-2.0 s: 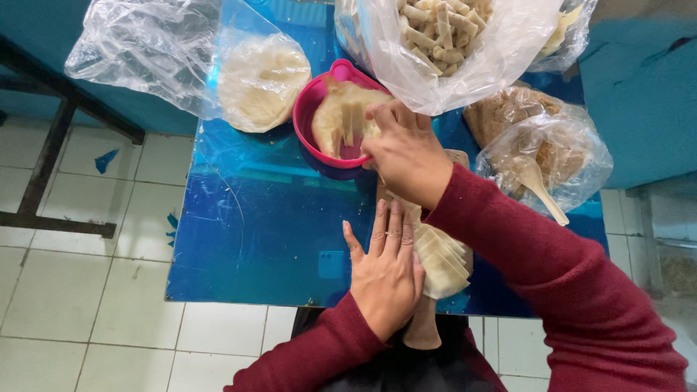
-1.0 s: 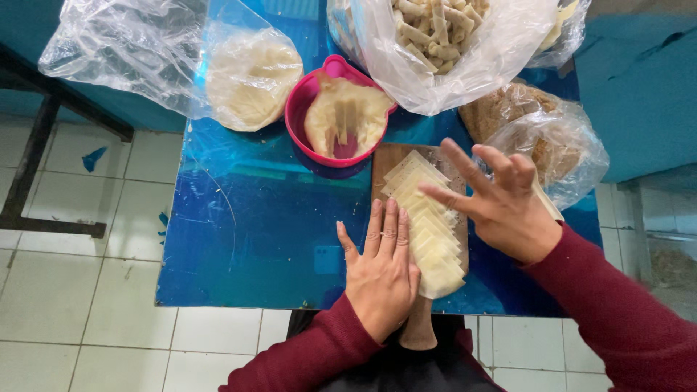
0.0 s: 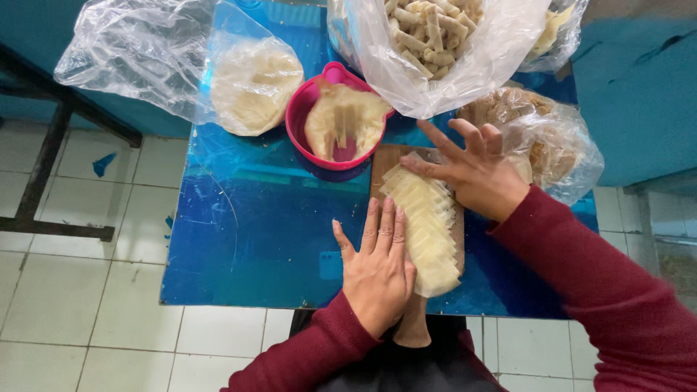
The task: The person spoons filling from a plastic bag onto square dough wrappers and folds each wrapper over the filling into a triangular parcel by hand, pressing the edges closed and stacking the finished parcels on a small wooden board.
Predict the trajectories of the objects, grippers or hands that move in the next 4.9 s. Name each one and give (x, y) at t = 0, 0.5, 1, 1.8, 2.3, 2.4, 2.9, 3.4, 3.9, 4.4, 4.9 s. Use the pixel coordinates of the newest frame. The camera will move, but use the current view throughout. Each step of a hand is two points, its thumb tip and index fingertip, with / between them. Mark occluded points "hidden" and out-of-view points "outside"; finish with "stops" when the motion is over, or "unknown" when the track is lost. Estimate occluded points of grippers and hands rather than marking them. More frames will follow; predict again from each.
left hand: (410, 260)/(397, 208) (409, 258)/(395, 209) (404, 255)/(393, 207) (398, 249)/(388, 203) (399, 245)/(389, 200) (401, 244)/(389, 197) (411, 250)/(396, 201) (409, 251)/(394, 202) (413, 250)/(398, 203) (414, 255)/(398, 203) (404, 250)/(391, 199)
right hand: (457, 167)/(409, 158) (481, 185)/(432, 167) (466, 226)/(421, 212) (488, 256)/(432, 242) (410, 212)/(399, 185) (378, 190)/(365, 156) (357, 162)/(346, 153) (355, 167)/(344, 148) (361, 176)/(359, 158) (480, 257)/(428, 248) (486, 241)/(446, 216)

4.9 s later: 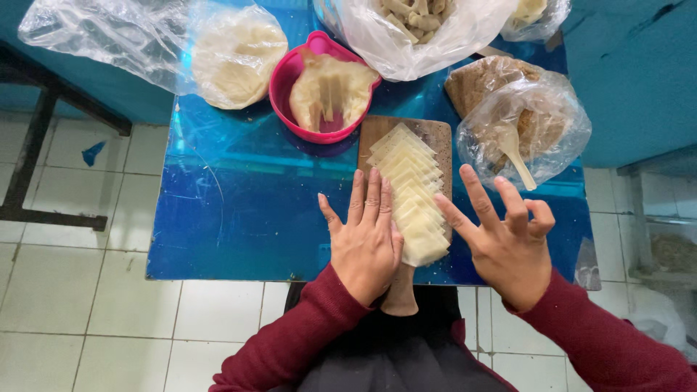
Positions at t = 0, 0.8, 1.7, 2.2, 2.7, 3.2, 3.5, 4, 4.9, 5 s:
cream plastic spoon: (515, 157) (515, 157) (542, 160) (542, 161) (487, 221) (456, 228) (447, 233) (545, 194) (520, 177) (520, 177)
left hand: (396, 229)/(382, 178) (382, 220)/(372, 173) (390, 205)/(389, 171) (400, 222)/(388, 215) (400, 230)/(389, 218) (401, 232)/(389, 219) (399, 232)/(391, 225) (405, 233)/(397, 227) stops
right hand: (478, 218)/(438, 193) (510, 183)/(537, 171) (573, 171)/(559, 167) (567, 168)/(556, 164) (521, 231)/(505, 225) (471, 251)/(468, 239) (468, 262)/(462, 249) (542, 233)/(542, 226) (477, 276)/(437, 248) (477, 278)/(438, 251)

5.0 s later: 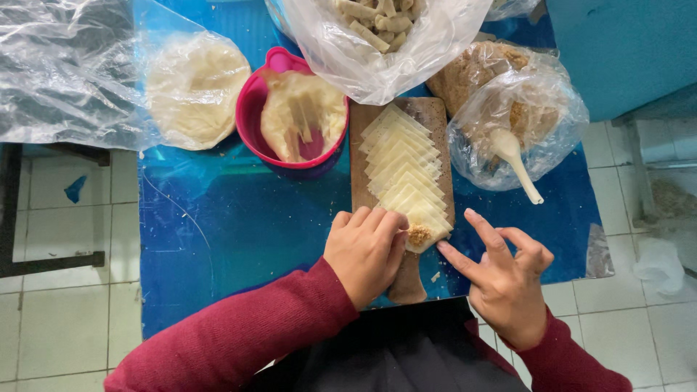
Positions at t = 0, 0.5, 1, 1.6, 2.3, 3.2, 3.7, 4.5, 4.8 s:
left hand: (404, 234)/(400, 229) (404, 229)/(403, 223) (404, 232)/(406, 219) (403, 231)/(404, 218) (394, 234)/(403, 215) (398, 229)/(402, 213) (397, 228)/(402, 213) (406, 230)/(407, 219) (408, 232)/(410, 222)
right hand: (485, 268)/(442, 247) (477, 271)/(430, 252) (479, 248)/(434, 225) (468, 254)/(424, 244) (459, 267)/(406, 259) (466, 253)/(427, 242) (462, 266)/(431, 255) (447, 243)/(453, 233) (447, 240)/(453, 232)

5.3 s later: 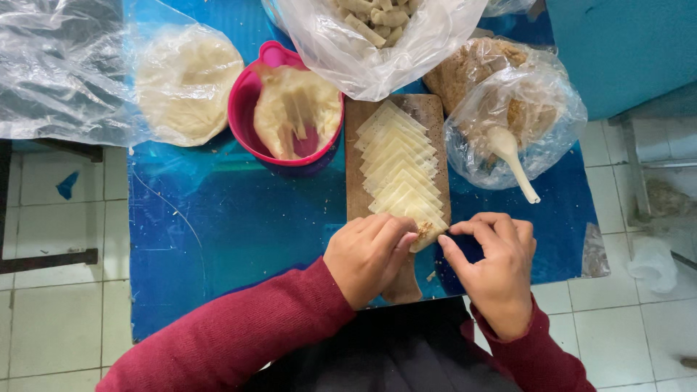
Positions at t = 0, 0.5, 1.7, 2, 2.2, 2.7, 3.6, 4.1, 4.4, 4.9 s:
square dough wrapper: (424, 230) (423, 230) (422, 232) (420, 231) (419, 231) (416, 223) (413, 221) (414, 219) (415, 215) (417, 225)
left hand: (412, 240)/(409, 229) (405, 238)/(410, 224) (402, 251)/(414, 234) (410, 250)/(412, 232) (416, 254)/(411, 234) (412, 230)/(403, 226) (404, 236)/(401, 226) (402, 224)/(402, 226) (396, 237)/(404, 226) (399, 248)/(405, 235)
right hand: (444, 242)/(454, 231) (443, 240)/(452, 233) (440, 244)/(436, 230) (431, 247)/(424, 229) (432, 242)/(424, 226) (421, 224)/(429, 226) (424, 234)/(419, 220) (424, 223)/(429, 218) (429, 228)/(421, 220) (427, 236)/(425, 228)

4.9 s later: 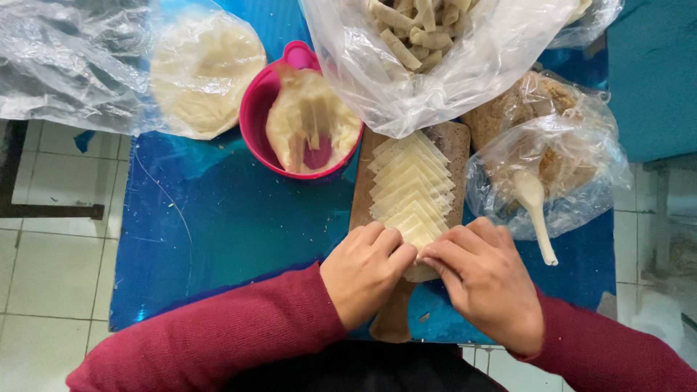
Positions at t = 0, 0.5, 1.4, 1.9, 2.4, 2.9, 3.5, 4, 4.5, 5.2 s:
cream plastic spoon: (536, 213) (536, 213) (536, 213) (536, 213) (536, 213) (536, 213) (533, 198) (570, 170) (574, 182) (591, 194)
square dough wrapper: (419, 253) (422, 253) (425, 246) (430, 223) (449, 203) (506, 2) hidden hidden hidden hidden
left hand: (397, 270)/(405, 259) (401, 269)/(411, 259) (405, 263)/(410, 248) (419, 244)/(417, 219) (432, 235)/(431, 211) (426, 230)/(424, 210) (411, 234)/(399, 225) (404, 236)/(390, 230) (402, 237)/(386, 232) (402, 241)/(383, 230)
right hand: (428, 264)/(428, 256) (430, 270)/(429, 256) (439, 256)/(431, 240) (455, 223)/(445, 206) (463, 211)/(464, 198) (583, 78)/outside (533, 217)/(555, 198) (572, 158)/(576, 166) (618, 174)/(603, 179) (638, 191)/(624, 192)

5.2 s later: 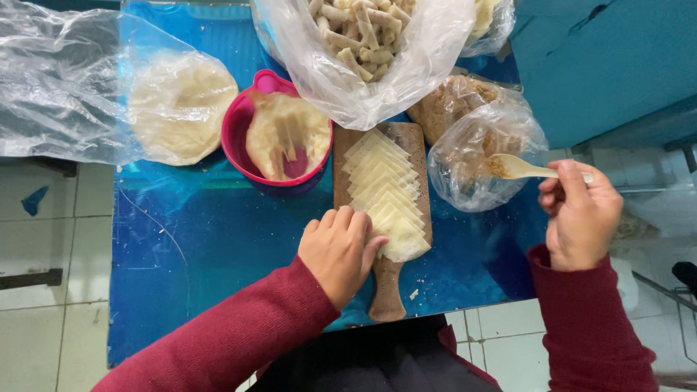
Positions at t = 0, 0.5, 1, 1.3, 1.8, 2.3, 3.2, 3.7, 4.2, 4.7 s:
cream plastic spoon: (531, 171) (442, 226) (438, 233) (438, 234) (447, 222) (495, 167) (491, 174) stops
left hand: (383, 241)/(364, 233) (380, 241)/(364, 232) (378, 241)/(367, 235) (378, 240)/(367, 235) (379, 239)/(365, 233) (376, 241)/(365, 236) (387, 258)/(399, 235) (391, 251)/(401, 232) (381, 260)/(392, 242) (388, 247)/(385, 237)
right hand: (566, 163)/(557, 166) (473, 221)/(461, 221) (459, 244)/(456, 235) (460, 245)/(457, 236) (484, 214)/(470, 215) (510, 171)/(507, 168) (422, 252)/(431, 250) (420, 244)/(426, 237) (416, 261)/(410, 244) (406, 238)/(410, 236)

